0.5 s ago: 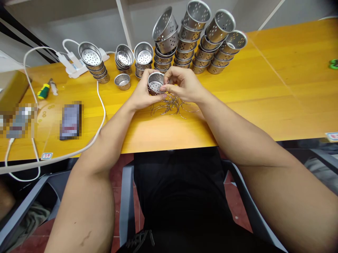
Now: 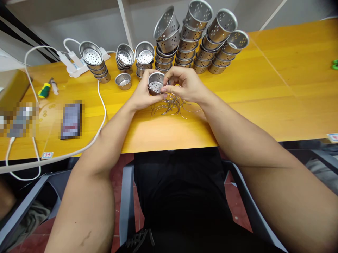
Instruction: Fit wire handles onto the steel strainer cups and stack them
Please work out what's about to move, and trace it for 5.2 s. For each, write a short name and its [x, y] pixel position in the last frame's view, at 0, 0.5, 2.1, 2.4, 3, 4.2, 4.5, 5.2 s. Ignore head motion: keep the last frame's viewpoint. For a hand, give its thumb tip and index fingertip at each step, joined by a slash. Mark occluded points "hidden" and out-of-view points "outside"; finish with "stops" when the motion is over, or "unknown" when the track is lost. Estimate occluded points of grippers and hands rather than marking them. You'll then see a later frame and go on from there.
perforated steel strainer cup: [156, 83] [153, 79] [201, 78] hidden hidden [199, 81] stops
perforated steel strainer cup: [124, 81] [124, 81] [124, 81] [127, 78] [131, 71] [145, 73] [147, 72] [157, 90]
curved wire handle: [163, 84] [162, 77] hidden hidden hidden hidden hidden hidden
curved wire handle: hidden hidden hidden hidden hidden [165, 91] [166, 88] [166, 82]
left hand: [164, 100]/[159, 75] [161, 95]/[153, 69] [148, 73]/[138, 66] [141, 81]/[132, 73] [143, 78]/[125, 57] [160, 86]/[145, 59] [159, 85]/[147, 58] [165, 108]/[163, 84]
right hand: [159, 95]/[163, 85] [159, 88]/[159, 78] [197, 84]/[198, 78] unknown

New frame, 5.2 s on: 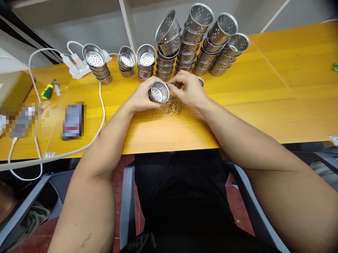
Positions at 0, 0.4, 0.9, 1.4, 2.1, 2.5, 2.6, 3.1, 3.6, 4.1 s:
perforated steel strainer cup: [159, 92] [160, 90] [155, 76] [156, 81] [162, 85] [163, 86] [162, 86] [160, 85] [160, 85] [158, 82]
curved wire handle: [167, 84] [169, 82] [175, 74] [169, 75] [168, 77] [169, 78] [168, 79] [168, 85] [167, 86] [166, 82]
left hand: [166, 109]/[164, 86] [166, 107]/[164, 81] [160, 94]/[154, 65] [163, 97]/[154, 71] [169, 104]/[161, 76] [170, 105]/[163, 76] [168, 102]/[163, 76] [167, 101]/[164, 77] [167, 102]/[164, 78] [164, 97]/[159, 73]
right hand: [165, 84]/[164, 85] [163, 85]/[167, 84] [171, 74]/[174, 76] [170, 78]/[166, 78] [161, 79]/[163, 83] [160, 78]/[162, 74] [163, 76]/[163, 80] [165, 88]/[170, 84] [164, 89]/[168, 85] [163, 90]/[163, 85]

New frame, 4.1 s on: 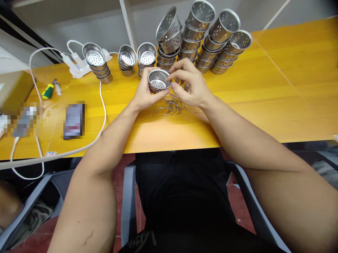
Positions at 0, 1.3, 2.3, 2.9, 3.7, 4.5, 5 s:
perforated steel strainer cup: [158, 81] [198, 78] [201, 75] stops
perforated steel strainer cup: [168, 25] [168, 25] [167, 27] [153, 57] [150, 77] stops
perforated steel strainer cup: [171, 41] [171, 41] [170, 41] [152, 74] [148, 85] stops
left hand: [165, 96]/[160, 71] [157, 84]/[150, 64] [155, 84]/[151, 67] [159, 84]/[143, 47] [156, 89]/[151, 70] [157, 92]/[149, 69] [159, 92]/[150, 67]
right hand: [164, 88]/[164, 84] [194, 84]/[196, 76] [167, 52]/[163, 34] [156, 75]/[155, 74] [169, 99]/[168, 96] [174, 98]/[171, 99] [170, 93]/[167, 95]

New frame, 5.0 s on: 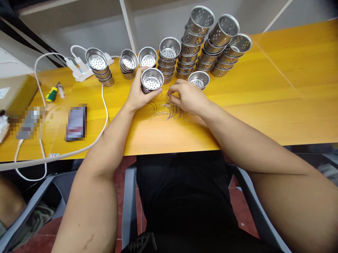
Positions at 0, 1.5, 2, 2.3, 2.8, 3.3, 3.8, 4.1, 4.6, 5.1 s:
perforated steel strainer cup: [152, 79] [156, 84] [152, 81] [160, 83] [164, 87] [159, 85] [160, 87] [160, 86] [160, 85] [160, 80]
perforated steel strainer cup: [151, 89] hidden [155, 95] stops
curved wire handle: [168, 96] [171, 80] [172, 77] [170, 78] [170, 79] [168, 84] [168, 87] [168, 87] [168, 87] [165, 84]
left hand: [159, 95]/[151, 70] [161, 96]/[154, 77] [163, 92]/[152, 72] [168, 103]/[160, 72] [172, 107]/[165, 77] [164, 98]/[163, 80] [167, 101]/[164, 79] [167, 100]/[164, 80] [169, 99]/[164, 79] [168, 97]/[162, 73]
right hand: [171, 96]/[168, 97] [170, 82]/[168, 82] [168, 74]/[170, 77] [163, 76]/[166, 80] [165, 78]/[166, 82] [169, 83]/[167, 84] [168, 95]/[171, 86] [166, 96]/[170, 86] [167, 96]/[170, 88] [163, 93]/[165, 81]

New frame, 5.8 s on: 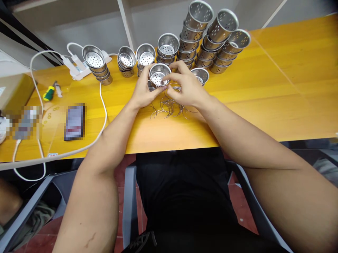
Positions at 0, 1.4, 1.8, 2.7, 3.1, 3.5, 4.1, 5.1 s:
perforated steel strainer cup: [160, 75] [204, 70] [202, 73] [204, 71] stops
perforated steel strainer cup: [152, 87] [152, 85] [151, 85] [159, 80] [155, 80] [152, 74] [151, 74] [169, 83]
curved wire handle: hidden hidden hidden hidden [174, 95] [172, 93] [173, 89] [169, 78]
left hand: [166, 91]/[159, 66] [159, 90]/[150, 71] [157, 88]/[149, 76] [166, 98]/[158, 72] [166, 99]/[156, 73] [164, 90]/[150, 65] [160, 88]/[149, 65] [172, 106]/[165, 75]
right hand: [162, 92]/[158, 84] [197, 83]/[195, 64] [194, 84]/[196, 62] [176, 102]/[171, 105] [177, 98]/[173, 101] [176, 95]/[172, 97] [173, 94]/[173, 95] [163, 81]/[165, 83]

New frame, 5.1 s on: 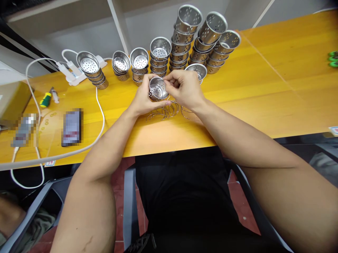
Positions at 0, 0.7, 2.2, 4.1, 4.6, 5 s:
perforated steel strainer cup: [158, 89] [155, 89] [151, 85] [194, 69] stops
nested steel strainer cups: [228, 44] [228, 44] [228, 44] hidden hidden [174, 63]
curved wire handle: [163, 81] [163, 87] [160, 88] hidden hidden hidden
left hand: [167, 109]/[159, 78] [164, 105]/[160, 79] [162, 99]/[154, 71] [158, 98]/[153, 72] [158, 97]/[153, 71] [162, 101]/[154, 68]
right hand: [157, 84]/[159, 86] [160, 91]/[166, 85] [154, 103]/[155, 92] unknown

